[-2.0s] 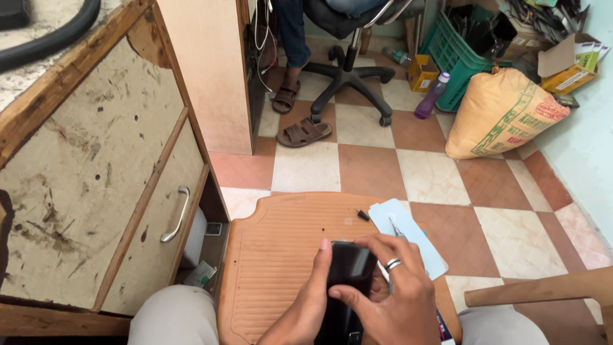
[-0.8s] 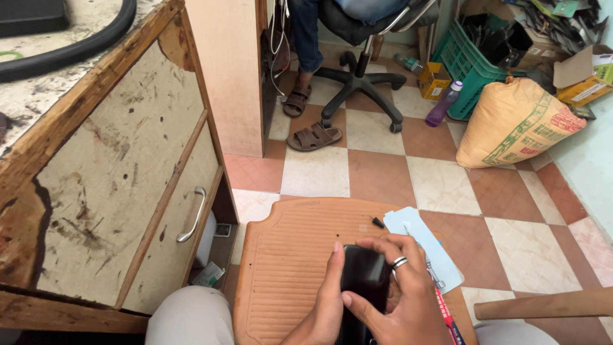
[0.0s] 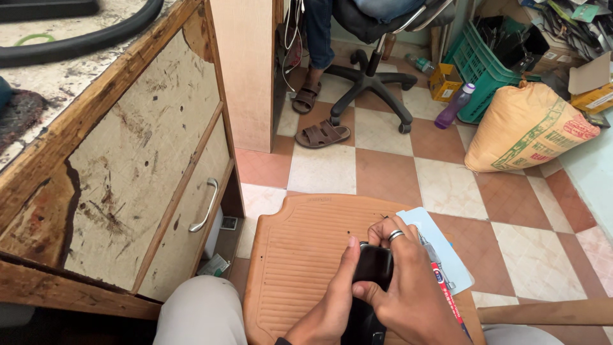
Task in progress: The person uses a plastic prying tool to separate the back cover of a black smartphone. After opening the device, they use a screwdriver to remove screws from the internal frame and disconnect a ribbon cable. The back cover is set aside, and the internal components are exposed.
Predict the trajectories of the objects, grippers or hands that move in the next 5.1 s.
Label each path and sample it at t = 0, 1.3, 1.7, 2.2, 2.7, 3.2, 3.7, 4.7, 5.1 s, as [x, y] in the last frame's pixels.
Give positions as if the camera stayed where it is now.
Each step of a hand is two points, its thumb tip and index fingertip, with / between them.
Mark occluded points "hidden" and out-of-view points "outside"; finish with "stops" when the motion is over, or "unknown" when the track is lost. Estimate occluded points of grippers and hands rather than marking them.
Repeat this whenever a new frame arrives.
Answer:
black smartphone body: [368, 293] [361, 291] [359, 291] [353, 287] [313, 256] [315, 259] [322, 261] [317, 255] [310, 246]
black phone back cover: [371, 287] [367, 293] [372, 286] [367, 289] [330, 250] [334, 252] [339, 250] [335, 248] [328, 236]
left hand: [351, 240]/[391, 260] [337, 240]/[378, 254] [348, 238]/[389, 248] [367, 249]/[375, 258] [304, 220]/[315, 231] [301, 213]/[319, 222] [302, 216]/[325, 225] [362, 271]/[359, 251] [346, 275]/[344, 240]
right hand: [352, 292]/[373, 241] [343, 290]/[373, 257] [350, 286]/[369, 245] [361, 293]/[396, 226] [349, 307]/[355, 269] [355, 309]/[348, 269] [364, 317]/[352, 267] [370, 300]/[368, 249] [378, 302]/[363, 246]

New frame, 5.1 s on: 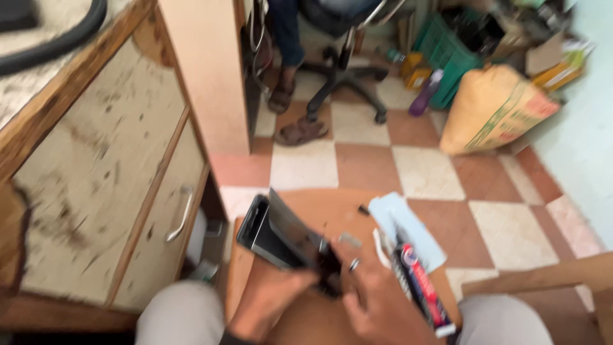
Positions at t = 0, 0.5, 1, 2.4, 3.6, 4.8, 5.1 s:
black smartphone body: [283, 247] [285, 254] [306, 256] stops
black phone back cover: [302, 236] [303, 240] [322, 245] [327, 237] [353, 229] [340, 237] [346, 235]
left hand: [320, 272]/[317, 238] [323, 265]/[328, 252] [331, 277]/[328, 269] [331, 272]/[331, 261] [312, 274]/[316, 243] [308, 272]/[310, 246] [311, 273]/[312, 250]
right hand: [356, 294]/[337, 241] [338, 283]/[341, 237] [341, 289]/[338, 255] [341, 276]/[358, 284] [352, 272]/[356, 275] [344, 294]/[340, 291] [349, 292]/[349, 278]

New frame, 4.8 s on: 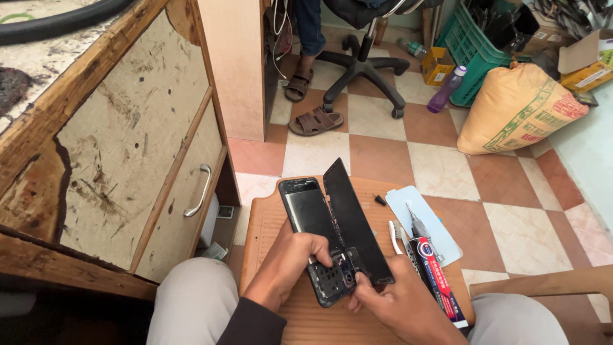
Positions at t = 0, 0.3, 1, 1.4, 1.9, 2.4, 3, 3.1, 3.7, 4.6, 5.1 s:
black smartphone body: [317, 241] [318, 240] [331, 239] [329, 242] [331, 246] [328, 248] [319, 244] [321, 246] [325, 255] stops
black phone back cover: [355, 224] [360, 222] [356, 231] [356, 220] [380, 211] [379, 211] [367, 209] [371, 208] [366, 230] [382, 223] [386, 215]
left hand: [324, 254]/[326, 229] [326, 256]/[327, 233] [344, 264]/[348, 259] [349, 235]/[350, 236] [349, 245]/[348, 223] [340, 245]/[338, 215] [335, 245]/[331, 219] [334, 246]/[332, 220] [342, 260]/[336, 227] [336, 260]/[347, 236] [344, 260]/[345, 233]
right hand: [356, 279]/[352, 277] [361, 278]/[361, 265] [368, 253]/[370, 245] [366, 254]/[371, 263] [375, 251]/[375, 245] [373, 258]/[376, 238] [367, 261]/[363, 263] [366, 261]/[366, 273] [358, 263]/[360, 261] [377, 257]/[369, 253] [367, 250]/[372, 241]

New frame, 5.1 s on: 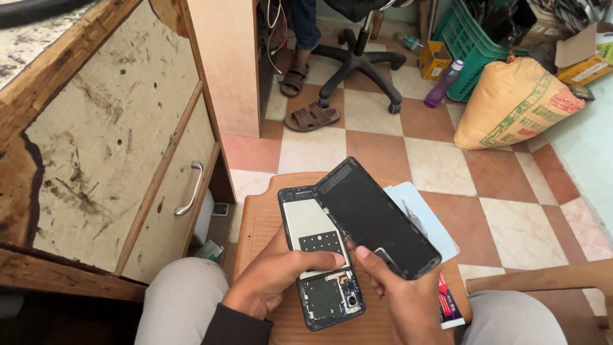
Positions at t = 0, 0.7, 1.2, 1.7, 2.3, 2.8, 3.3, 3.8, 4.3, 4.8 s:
black smartphone body: [320, 257] [266, 233] [267, 221] [283, 225] [314, 288] [316, 302] [328, 299] [330, 293] [334, 298] [327, 289]
black phone back cover: [376, 221] [376, 234] [359, 234] [356, 251] [356, 251] [356, 251] [356, 251] [356, 251] [356, 251] [321, 242]
small grey screwdriver: [415, 220] [415, 220] [415, 220] [415, 220] [418, 231] [424, 232] [420, 232] [448, 213] [437, 245] [402, 249]
left hand: [337, 263]/[338, 234] [288, 231]/[286, 210] [280, 218]/[289, 197] [307, 225]/[286, 186] [337, 313]/[308, 260] [336, 318]/[303, 284] [338, 318]/[325, 317] [330, 305]/[323, 282] [356, 321]/[339, 247] [350, 304]/[328, 239]
right hand: [361, 252]/[366, 243] [368, 260]/[382, 253] [371, 254]/[381, 225] [436, 241]/[446, 237] [430, 245]/[435, 247] [441, 223]/[443, 229] [429, 246]/[430, 235] [456, 207]/[457, 209] [420, 226]/[432, 227] [375, 241]/[394, 237]

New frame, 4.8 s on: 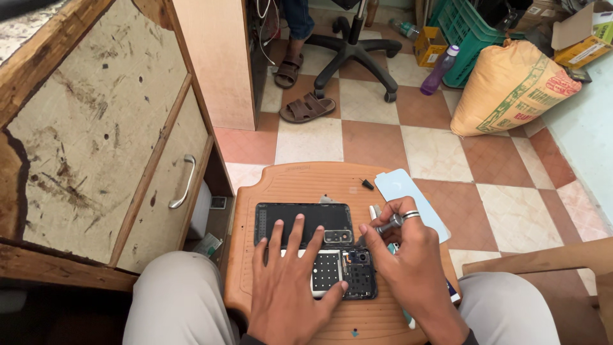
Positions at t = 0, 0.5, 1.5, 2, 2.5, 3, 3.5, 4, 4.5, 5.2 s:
small grey screwdriver: [384, 228] [371, 233] [357, 240] [365, 234] [380, 232] [365, 238] [364, 239] [365, 238] [367, 237] [375, 235]
left hand: [341, 288]/[319, 225] [338, 290]/[321, 228] [333, 258]/[337, 246] [333, 247]/[337, 245] [309, 236]/[315, 227] [336, 255]/[338, 235] [336, 255]/[344, 240] [352, 261]/[351, 242] [353, 263]/[353, 245] [347, 256]/[351, 245]
right hand: [363, 225]/[383, 220] [357, 234]/[371, 227] [360, 249]/[364, 225] [369, 239]/[380, 224] [369, 240]/[383, 230] [364, 248]/[368, 223] [375, 246]/[372, 219] [366, 248]/[377, 227] [368, 245]/[378, 221] [368, 240]/[382, 224]

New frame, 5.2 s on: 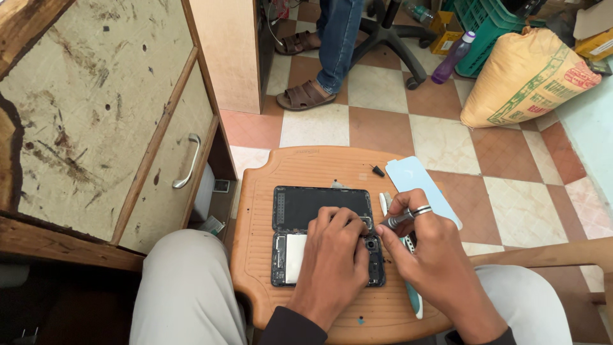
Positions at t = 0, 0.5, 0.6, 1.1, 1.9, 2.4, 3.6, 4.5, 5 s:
small grey screwdriver: [396, 220] [397, 220] [398, 220] [400, 220] [399, 220] [406, 217] [410, 218] [408, 221] [395, 224]
left hand: [359, 243]/[364, 232] [363, 246]/[365, 232] [363, 246]/[364, 233] [367, 245]/[365, 231] [367, 245]/[365, 229] [359, 243]/[358, 231] [327, 220]/[320, 209] [364, 264]/[361, 231] [362, 268]/[361, 234]

